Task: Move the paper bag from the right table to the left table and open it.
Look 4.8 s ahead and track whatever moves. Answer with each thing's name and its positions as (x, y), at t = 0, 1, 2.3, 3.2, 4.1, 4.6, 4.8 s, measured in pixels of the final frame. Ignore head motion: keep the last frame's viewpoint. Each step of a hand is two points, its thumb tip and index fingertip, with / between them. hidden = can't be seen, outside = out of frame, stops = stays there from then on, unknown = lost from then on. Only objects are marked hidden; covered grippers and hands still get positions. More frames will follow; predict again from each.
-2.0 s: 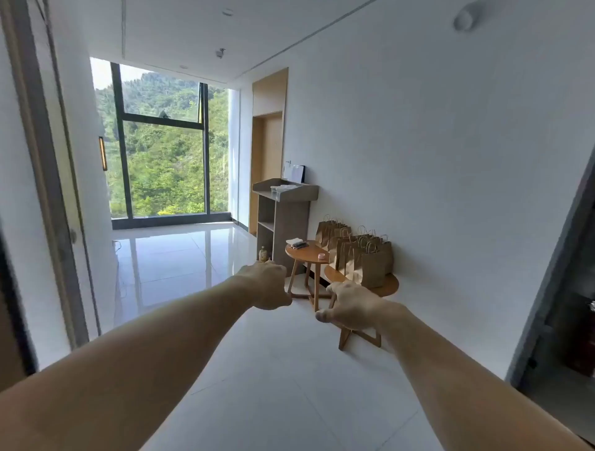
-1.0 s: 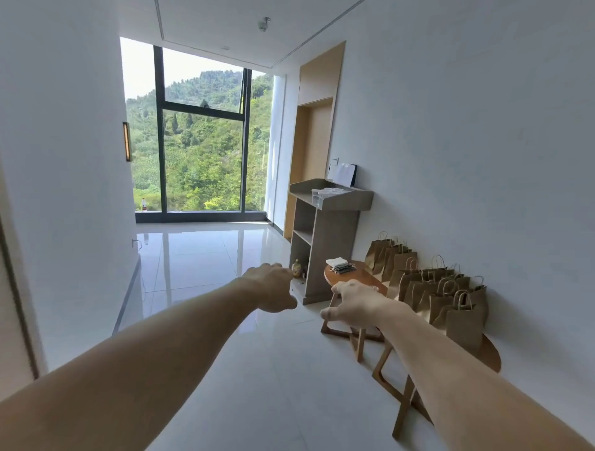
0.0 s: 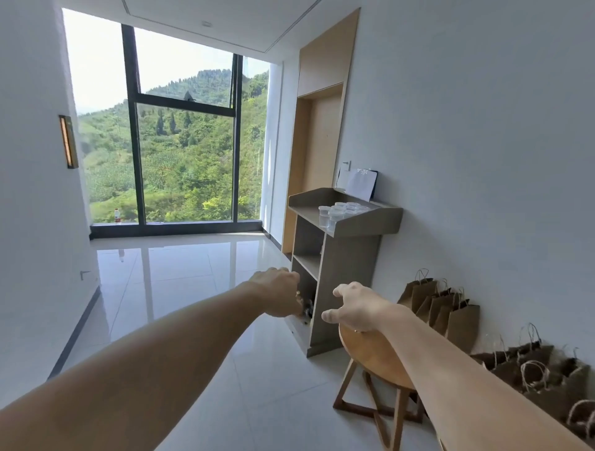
brown paper bag: (459, 325) (459, 325) (459, 325) (452, 316) (394, 314) stops
left hand: (300, 303)/(295, 282) (335, 232)/(336, 227) (429, 279)/(435, 281) (433, 285)/(435, 287) (391, 297)/(387, 298) (400, 298)/(397, 294) (390, 294)/(385, 298)
right hand: (322, 313)/(334, 294) (346, 236)/(357, 233) (447, 289)/(452, 300) (457, 300)/(454, 299) (396, 306)/(392, 308) (400, 311)/(398, 313) (406, 314)/(403, 315)

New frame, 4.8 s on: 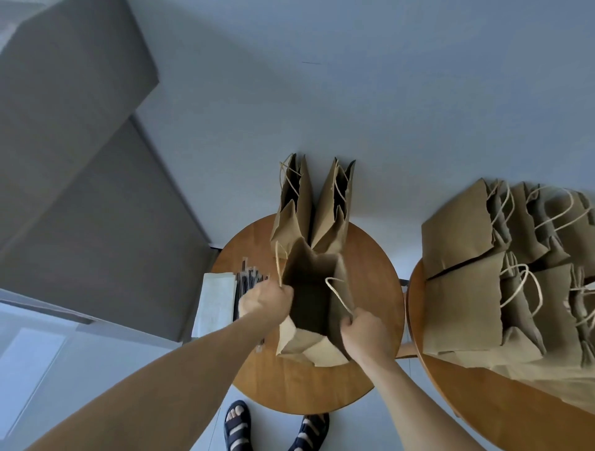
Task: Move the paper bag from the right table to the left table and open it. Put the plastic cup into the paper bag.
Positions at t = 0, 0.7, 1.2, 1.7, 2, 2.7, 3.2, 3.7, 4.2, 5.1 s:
brown paper bag: (312, 305) (310, 314) (290, 314) (290, 314) (290, 314) (290, 314) (290, 314) (290, 314) (290, 314) (306, 327)
clear lidded plastic cup: hidden hidden hidden outside outside outside outside (177, 44) (313, 240) (306, 271)
left hand: (281, 284)/(275, 294) (303, 316)/(284, 300) (255, 294)/(253, 270) outside outside outside outside (159, 79)/(174, 41) (271, 306)/(276, 279) (269, 293)/(273, 301)
right hand: (346, 314)/(347, 328) (326, 324)/(335, 314) (319, 298)/(321, 264) (89, 76)/(91, 37) outside outside outside (225, 88)/outside (308, 252)/(329, 194) (310, 296)/(301, 237)

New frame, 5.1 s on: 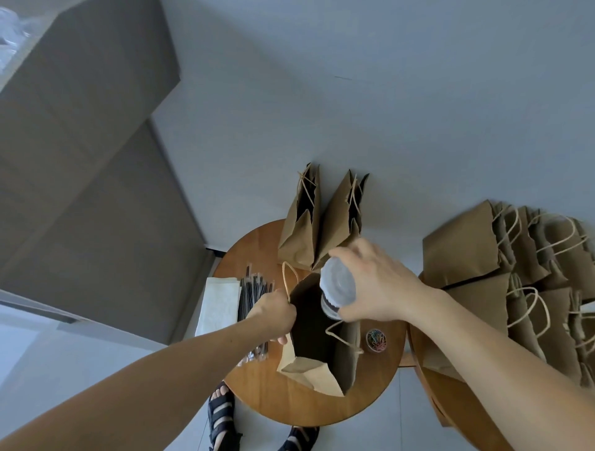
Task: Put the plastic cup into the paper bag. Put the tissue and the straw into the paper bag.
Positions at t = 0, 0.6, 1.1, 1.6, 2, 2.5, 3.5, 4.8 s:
brown paper bag: (319, 339) (319, 326) (329, 319) (329, 322) (328, 320) (337, 327) (330, 328) (330, 328)
clear lidded plastic cup: (337, 288) (338, 332) (317, 329) (313, 327) (313, 324) (327, 326) stops
left hand: (284, 304)/(286, 312) (286, 306)/(289, 312) (299, 314)/(298, 316) (296, 314)/(298, 315) (299, 313)/(299, 315) (317, 340)/(308, 309) (202, 288)/(208, 281) (218, 290)/(217, 290)
right hand: (336, 312)/(328, 252) (342, 358)/(321, 296) (319, 340)/(321, 296) (317, 336)/(317, 301) (318, 334)/(324, 296) (380, 298)/(372, 282) (225, 306)/(239, 312) (250, 316)/(262, 317)

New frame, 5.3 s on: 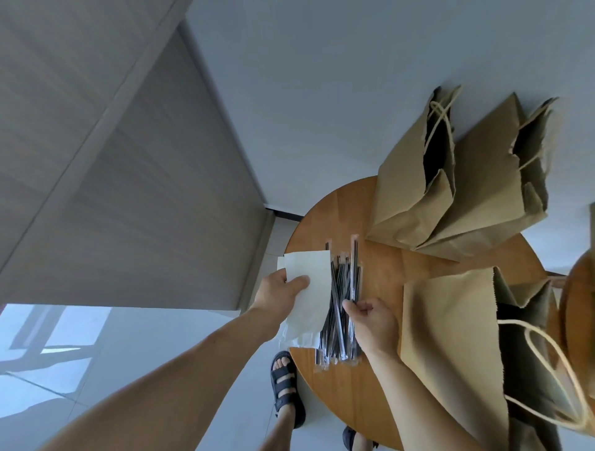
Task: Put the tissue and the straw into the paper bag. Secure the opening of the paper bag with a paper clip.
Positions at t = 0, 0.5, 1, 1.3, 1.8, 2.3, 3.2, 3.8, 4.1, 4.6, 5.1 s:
brown paper bag: (479, 358) (479, 358) (479, 358) (479, 358) (477, 368) (481, 360) (475, 346) (476, 359) (473, 358) (480, 356) (480, 332)
white tissue: (308, 293) (385, 238) outside outside (504, 234) (541, 302) (449, 325) (507, 377) hidden hidden hidden
wrapped black straw: (354, 288) (382, 249) outside outside (500, 239) (544, 312) (448, 339) hidden hidden hidden hidden
left hand: (304, 276)/(304, 279) (388, 235)/(389, 229) outside (514, 432)/(468, 342) (471, 369)/(464, 390) (446, 353)/(442, 371) (457, 376)/(443, 379) (507, 400)/(470, 333) (556, 434)/(497, 336) (502, 359)/(499, 380) (500, 314)/(500, 329)
right hand: (345, 299)/(353, 310) (373, 276)/(387, 276) outside outside (502, 244)/(503, 244) (541, 304)/(553, 302) (463, 329)/(458, 324) outside (563, 346)/(519, 335) (546, 363)/(531, 327) (568, 325)/(564, 322)

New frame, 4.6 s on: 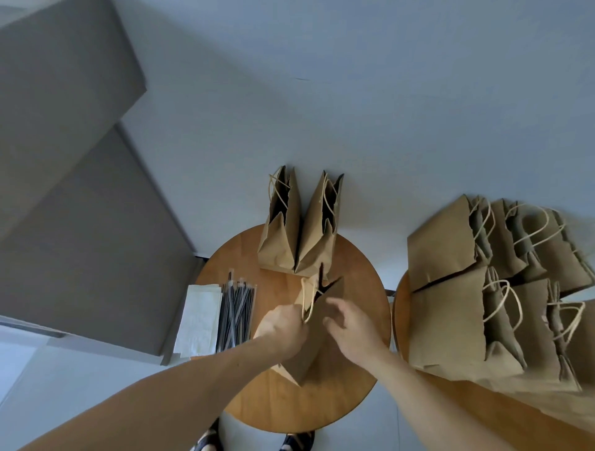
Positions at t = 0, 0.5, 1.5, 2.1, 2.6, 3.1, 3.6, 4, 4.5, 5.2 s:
brown paper bag: (310, 330) (314, 315) (325, 300) (327, 300) (326, 302) (318, 306) (314, 311) (314, 309) (311, 309) (308, 307)
yellow paper clip: hidden hidden hidden hidden hidden (343, 293) (316, 284) (316, 282) (311, 286) (313, 291)
left hand: (301, 318)/(297, 329) (299, 290)/(296, 298) (304, 287)/(299, 289) (306, 289)/(319, 293) (305, 289)/(311, 297) (306, 284)/(296, 295) (304, 290)/(304, 287) (306, 285)/(308, 286) (306, 282)/(305, 288) (302, 285)/(303, 277)
right hand: (323, 316)/(322, 300) (339, 295)/(340, 295) (358, 335)/(365, 340) (363, 341)/(365, 336) (364, 333)/(365, 332) (349, 296)/(345, 296) (322, 287)/(317, 275) (319, 284)/(316, 273) (315, 286)/(312, 281) (319, 286)/(321, 276)

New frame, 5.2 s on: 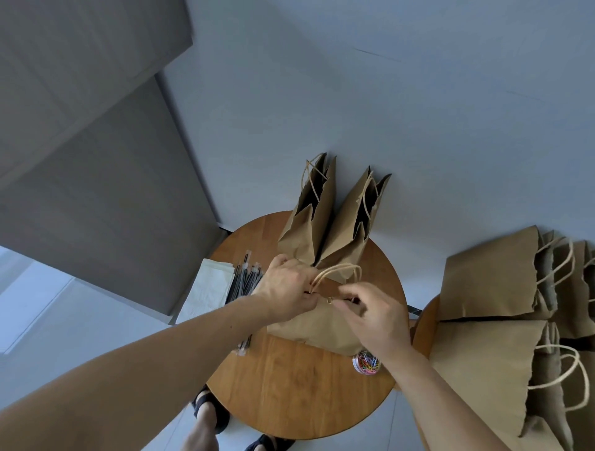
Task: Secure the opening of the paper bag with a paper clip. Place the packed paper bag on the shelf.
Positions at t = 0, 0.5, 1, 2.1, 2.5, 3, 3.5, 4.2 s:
brown paper bag: (318, 321) (318, 319) (314, 298) hidden hidden hidden outside outside
yellow paper clip: (329, 300) (329, 300) (329, 248) hidden hidden hidden outside outside
left hand: (317, 291)/(320, 282) (275, 295)/(271, 296) (259, 253)/(268, 254) unknown
right hand: (336, 299)/(340, 287) (360, 321)/(363, 315) (379, 275)/(382, 288) unknown

